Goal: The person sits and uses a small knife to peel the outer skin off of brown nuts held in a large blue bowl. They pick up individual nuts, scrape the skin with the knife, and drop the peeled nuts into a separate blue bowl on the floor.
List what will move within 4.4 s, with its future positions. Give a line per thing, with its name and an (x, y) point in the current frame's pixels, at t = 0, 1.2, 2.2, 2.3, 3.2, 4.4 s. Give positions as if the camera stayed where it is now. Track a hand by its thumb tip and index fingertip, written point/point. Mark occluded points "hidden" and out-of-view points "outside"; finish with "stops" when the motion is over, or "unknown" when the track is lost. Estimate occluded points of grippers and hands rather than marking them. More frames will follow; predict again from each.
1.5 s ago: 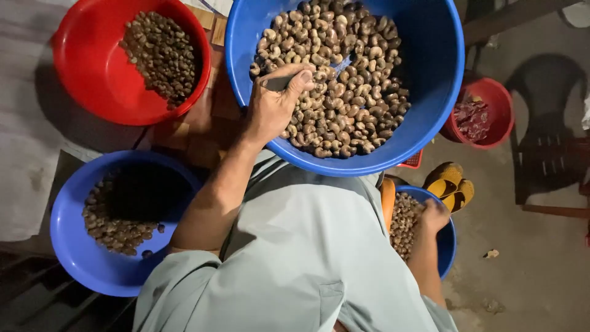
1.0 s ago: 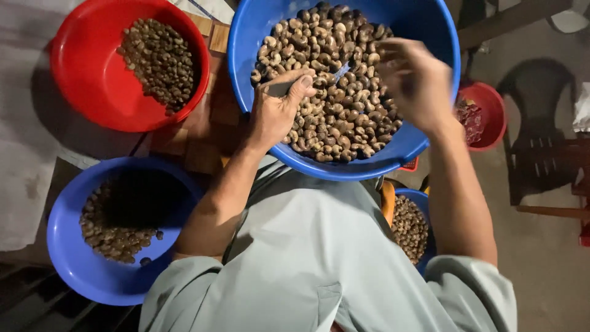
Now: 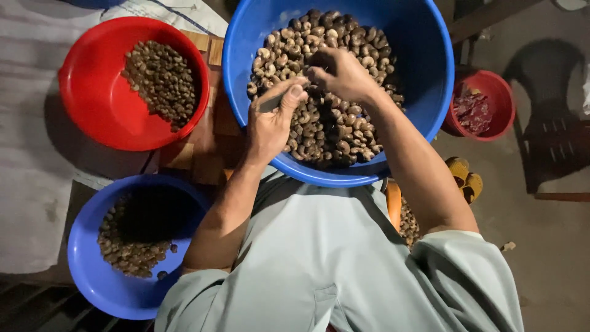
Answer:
right hand: (315, 74)/(314, 65) (310, 90)/(302, 70) (305, 96)/(302, 75) (305, 93)/(302, 72) (303, 96)/(306, 72) (301, 92)/(301, 75)

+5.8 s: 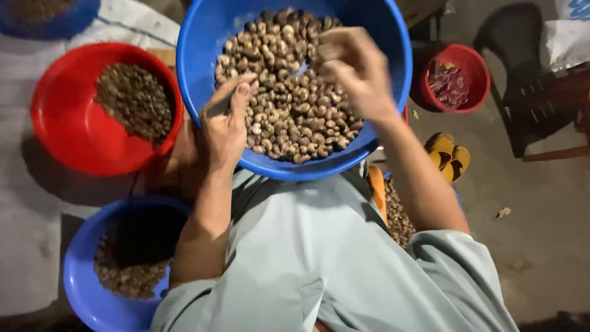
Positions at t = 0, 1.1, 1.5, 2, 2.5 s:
small knife: (222, 106) (234, 107) (232, 110) (234, 109) (224, 108)
left hand: (246, 90)/(250, 78) (258, 96)/(260, 84) (258, 99)/(260, 88) (257, 100)/(261, 89) (244, 88)/(251, 78)
right hand: (331, 67)/(323, 40) (437, 87)/(448, 70) (281, 67)/(285, 69) (285, 76)/(278, 65) (267, 81)/(266, 80)

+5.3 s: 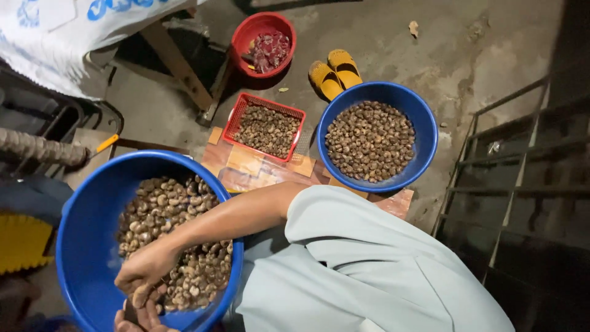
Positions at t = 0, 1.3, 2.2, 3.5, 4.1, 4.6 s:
small knife: (130, 312) outside outside outside outside (121, 327)
brown cashew nut: (135, 295) (120, 300) (121, 290) (120, 290) (116, 292) hidden
left hand: (121, 326)/(122, 310) (109, 330)/(113, 315) (111, 324)/(113, 309) (116, 315)/(114, 303) (112, 318)/(111, 303) (120, 302)/(121, 292)
right hand: (139, 309)/(145, 292) (133, 305)/(130, 297) (140, 287)/(114, 290) (134, 285)/(140, 291) (128, 286)/(131, 297) (159, 182)/(138, 181)

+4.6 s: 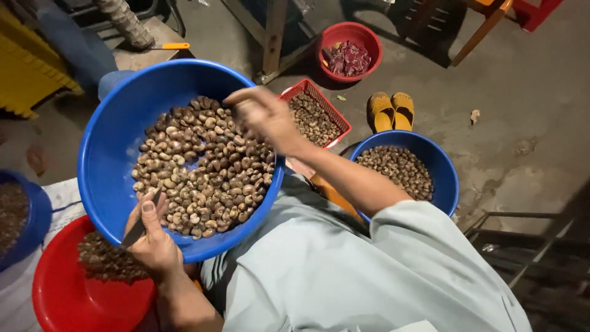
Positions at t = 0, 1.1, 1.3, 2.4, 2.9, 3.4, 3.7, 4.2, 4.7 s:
small knife: (137, 228) (144, 226) (146, 227) (150, 228) (151, 225) (144, 224) stops
left hand: (148, 204)/(149, 196) (155, 204)/(154, 195) (157, 205)/(157, 197) (162, 205)/(164, 196) (164, 204)/(164, 194) (151, 203)/(151, 191) (149, 202)/(151, 189) (151, 199)/(157, 185) (149, 199)/(152, 186)
right hand: (246, 111)/(229, 100) (276, 74)/(272, 52) (160, 134)/(145, 121) (193, 131)/(197, 131) (202, 136)/(207, 135) (180, 180)/(157, 169) (171, 183)/(155, 174) (180, 175)/(153, 166) (176, 183)/(148, 171)

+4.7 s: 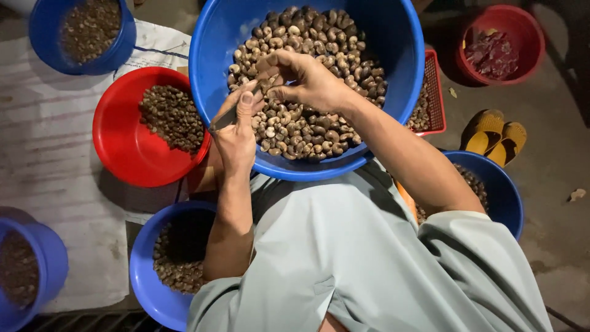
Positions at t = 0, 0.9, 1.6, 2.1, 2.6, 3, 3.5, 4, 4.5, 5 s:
small knife: (228, 117) (231, 116) (232, 115) (234, 115) (236, 117) (233, 116) (239, 112) (243, 110) (236, 110) (237, 111)
left hand: (249, 96)/(253, 86) (246, 96)/(252, 87) (248, 93)/(254, 84) (256, 95)/(258, 86) (256, 101)/(259, 92) (254, 100)/(257, 91) (260, 96)/(263, 88) (262, 93)/(272, 86) (252, 89)/(259, 79) (256, 91)/(262, 82)
right hand: (274, 96)/(258, 68) (269, 96)/(257, 72) (271, 81)/(264, 67) (295, 56)/(288, 43) (442, 124)/(439, 133) (453, 164)/(461, 167) (362, 61)/(349, 33) (329, 81)/(325, 74) (275, 81)/(274, 78) (275, 90)/(273, 81)

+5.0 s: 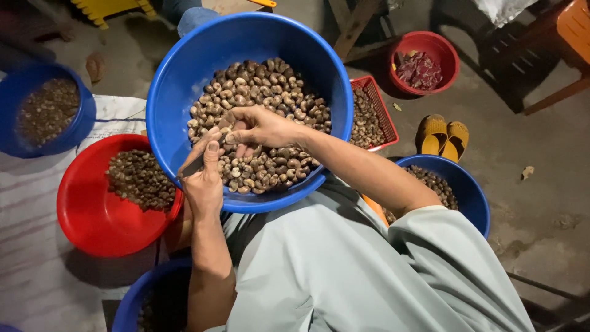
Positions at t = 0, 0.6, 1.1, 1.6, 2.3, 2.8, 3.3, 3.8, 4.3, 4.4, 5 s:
right hand: (230, 138)/(227, 130) (231, 143)/(224, 125) (229, 146)/(224, 126) (229, 151)/(233, 133) (229, 148)/(230, 132) (231, 148)/(233, 134) (230, 146)/(227, 131) (233, 149)/(230, 132) (232, 147)/(233, 130) (232, 144)/(236, 128) (234, 147)/(241, 131)

